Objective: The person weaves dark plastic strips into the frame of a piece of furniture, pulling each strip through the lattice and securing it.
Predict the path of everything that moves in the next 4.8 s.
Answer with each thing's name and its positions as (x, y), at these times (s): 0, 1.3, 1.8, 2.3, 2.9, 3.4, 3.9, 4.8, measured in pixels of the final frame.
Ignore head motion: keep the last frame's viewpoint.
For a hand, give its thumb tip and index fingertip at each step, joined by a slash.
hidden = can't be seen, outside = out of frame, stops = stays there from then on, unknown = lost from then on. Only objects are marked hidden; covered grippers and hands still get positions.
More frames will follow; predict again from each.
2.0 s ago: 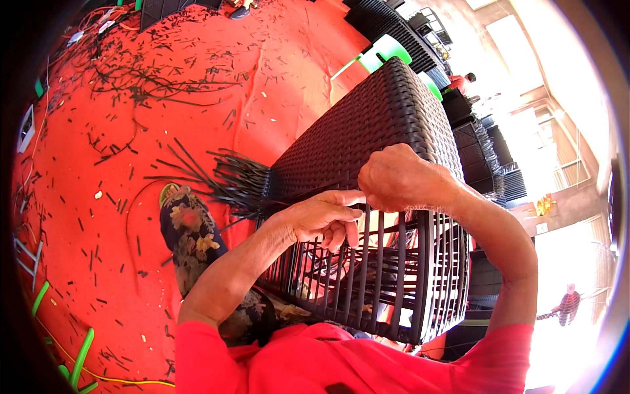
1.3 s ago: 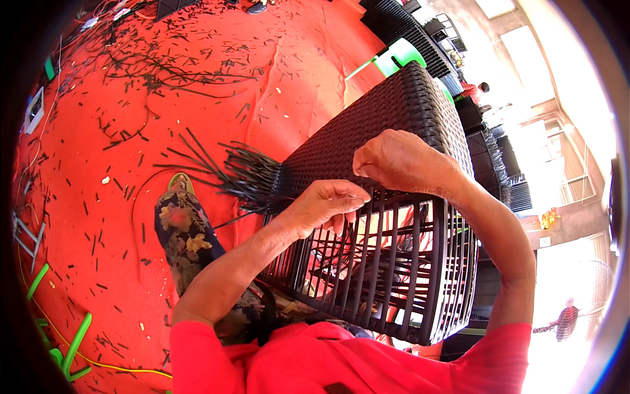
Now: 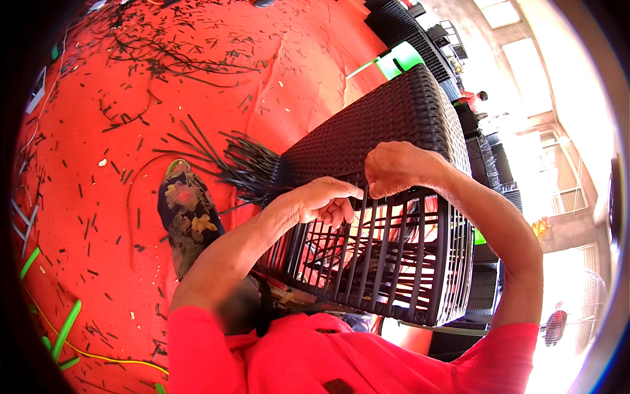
dark woven wicker furniture frame: (379, 197) (379, 197) (379, 197) (382, 191) (380, 198) (366, 176) (367, 170) (383, 171)
dark plastic weaving strip: (364, 193) (349, 199) (345, 197) (278, 170) (295, 235) (354, 181) (425, 217) (440, 200)
left hand: (353, 191)/(363, 197) (339, 201)/(346, 205) (346, 201)/(342, 207) (210, 136)/(200, 134) (265, 227)/(261, 187) (208, 180)/(222, 167) (233, 171)/(247, 150) (439, 161)/(448, 161)
right hand: (380, 187)/(381, 182) (361, 194)/(364, 193) (345, 195)/(351, 186) (455, 206)/(457, 180) (460, 221)/(461, 204) (455, 234)/(454, 223) (442, 229)/(440, 222) (444, 219)/(441, 212)

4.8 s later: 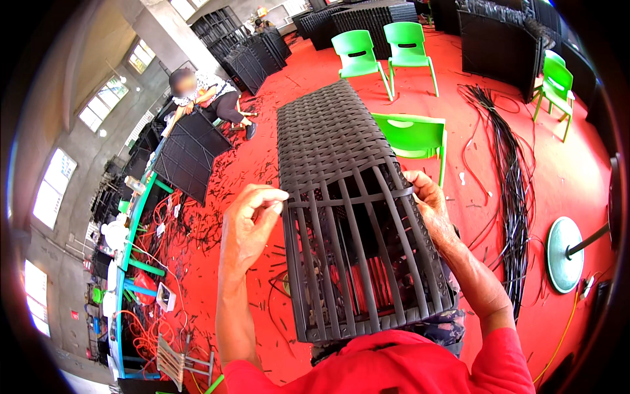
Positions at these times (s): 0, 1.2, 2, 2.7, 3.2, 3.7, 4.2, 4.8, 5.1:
dark woven wicker furniture frame: (345, 197) (388, 187) (404, 171) (344, 208) (347, 210) (344, 197) (345, 193) (347, 197) (348, 206)
dark plastic weaving strip: (345, 201) (394, 171) (381, 166) (337, 184) (340, 278) (313, 229) (335, 213) (313, 198) (318, 191)
left hand: (278, 205)/(282, 196) (402, 165)/(382, 160) (378, 161)/(363, 166) (314, 142)/(315, 141) (334, 286)/(328, 270) (304, 241)/(300, 240) (336, 250)/(334, 243) (300, 190)/(292, 187) (307, 182)/(302, 180)
right hand: (402, 188)/(397, 183) (393, 174)/(394, 177) (394, 164)/(388, 187) (392, 152)/(387, 163) (399, 153)/(390, 158) (400, 157)/(391, 163) (402, 154)/(389, 165) (398, 152)/(389, 163) (400, 142)/(390, 148)

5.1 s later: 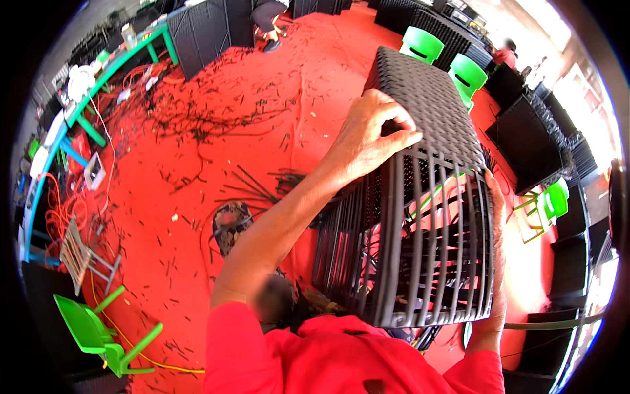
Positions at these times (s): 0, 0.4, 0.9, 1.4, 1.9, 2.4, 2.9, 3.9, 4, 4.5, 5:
dark woven wicker furniture frame: (413, 182) (406, 192) (407, 192) (421, 175) (430, 175) (422, 171) (418, 168) (423, 175) stops
dark plastic weaving strip: (418, 153) (380, 175) (344, 201) (293, 198) (470, 161) (462, 166) hidden hidden hidden hidden hidden
dark plastic weaving strip: hidden hidden hidden hidden hidden hidden hidden (509, 167) (512, 167) (460, 185) (415, 223)
left hand: (413, 137)/(409, 131) (380, 176)/(379, 152) (325, 199)/(324, 194) (264, 171)/(265, 165) (480, 160)/(485, 149) (463, 163)/(474, 161) (460, 165)/(477, 163) (492, 169)/(489, 162) (498, 174)/(491, 168) (497, 124)/(485, 142) (488, 114)/(477, 134)
right hand: (492, 167)/(477, 164) (498, 173)/(485, 172) (499, 169)/(486, 172) (491, 169)/(476, 168) (477, 163)/(463, 176) (454, 185)/(444, 174) (450, 190)/(442, 188) (532, 170)/(513, 188) (533, 165)/(514, 184) (468, 270)/(467, 274) (448, 347)/(449, 345)

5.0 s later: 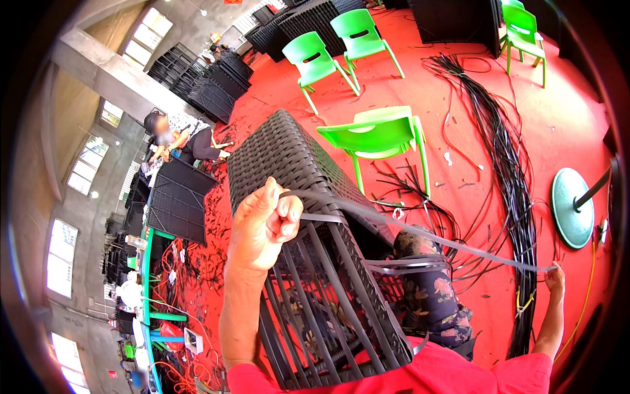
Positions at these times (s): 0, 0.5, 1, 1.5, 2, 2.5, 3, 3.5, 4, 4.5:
dark plastic weaving strip: (404, 227) (298, 214) (312, 219) (334, 192) (351, 219) (358, 210) (352, 217) (325, 224) (301, 238) (318, 233)
left hand: (262, 178)/(273, 207) (223, 180)/(241, 203) (274, 195)/(286, 189) (262, 183)/(283, 185) (263, 188)/(279, 174) (326, 223)/(319, 221) (326, 227)/(323, 223) (309, 226)/(300, 233) (294, 252)/(291, 245) (316, 249)/(315, 240)
right hand: (555, 265)/(555, 263) (584, 279)/(581, 277) (420, 170)/(406, 166) (392, 199)/(394, 205) (385, 213)/(394, 218) (387, 199)/(404, 206) (371, 209)/(380, 218) (347, 213)/(358, 204) (312, 235)/(327, 232) (328, 239)/(345, 227)

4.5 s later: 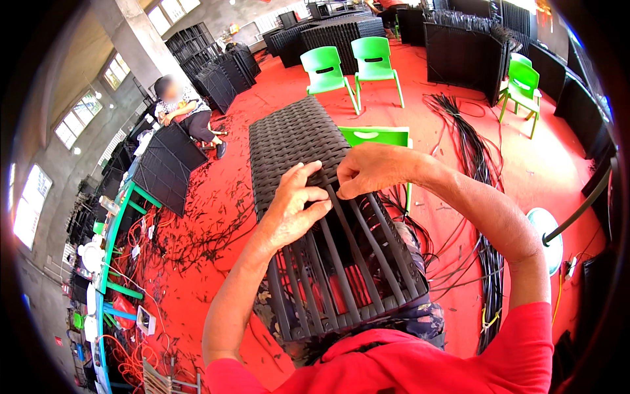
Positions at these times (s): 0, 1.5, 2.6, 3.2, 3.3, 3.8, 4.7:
dark plastic weaving strip: (333, 192) (287, 204) (259, 214) (286, 214) (284, 213) (282, 214) (271, 222)
left hand: (327, 208)/(325, 201) (282, 213)/(283, 208) (250, 221)/(257, 223) (280, 229)/(279, 211) (279, 231)/(278, 215) (280, 233)/(275, 225) (252, 234)/(255, 237)
right hand: (344, 194)/(357, 190) (304, 203)/(302, 197) (271, 216)/(280, 217) (294, 214)/(300, 211) (292, 215)/(299, 213) (292, 212)/(296, 207) (295, 210)/(296, 203)

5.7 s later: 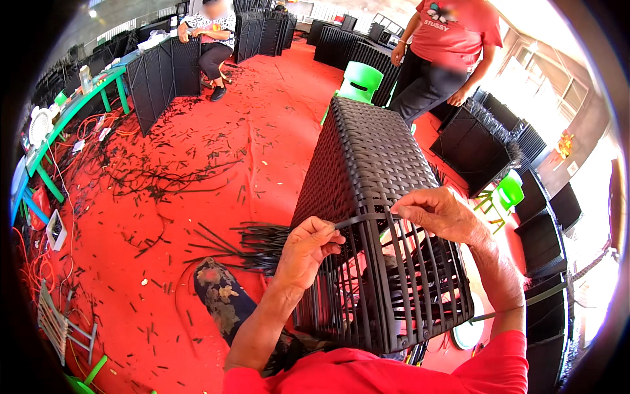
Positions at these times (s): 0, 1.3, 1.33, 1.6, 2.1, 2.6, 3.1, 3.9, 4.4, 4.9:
dark plastic weaving strip: (362, 218) (359, 227) (359, 227) (360, 224) (343, 228) (330, 231) (340, 241) (328, 235) (336, 232) (332, 241)
left hand: (327, 227)/(327, 233) (351, 231)/(350, 236) (350, 231)/(350, 236) (358, 234)/(360, 223) (327, 235)/(327, 246) (310, 235)/(335, 240) (338, 246)/(345, 251) (314, 232)/(331, 240) (331, 242)/(344, 232) (330, 242)/(328, 250)
right hand: (404, 211)/(396, 212) (374, 213)/(375, 210) (373, 214)/(373, 212) (374, 220)/(372, 215) (360, 202)/(358, 196) (332, 221)/(333, 218) (344, 230)/(346, 228) (325, 225)/(328, 224) (337, 219)/(338, 218) (336, 229)/(335, 227)

